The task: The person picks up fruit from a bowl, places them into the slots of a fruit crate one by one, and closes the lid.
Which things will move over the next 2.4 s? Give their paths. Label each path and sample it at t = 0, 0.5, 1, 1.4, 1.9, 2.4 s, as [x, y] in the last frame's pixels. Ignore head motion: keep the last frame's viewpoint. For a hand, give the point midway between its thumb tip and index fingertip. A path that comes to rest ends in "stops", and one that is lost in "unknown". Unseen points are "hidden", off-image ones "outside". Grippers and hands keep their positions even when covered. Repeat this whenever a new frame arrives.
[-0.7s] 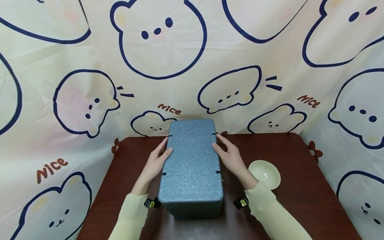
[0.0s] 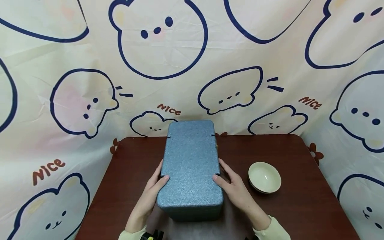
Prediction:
left hand: [162, 166] [162, 167] [163, 166] [162, 152] [165, 129] [164, 128]
right hand: [213, 167] [212, 167] [212, 167] [213, 150] [210, 126] [209, 126]

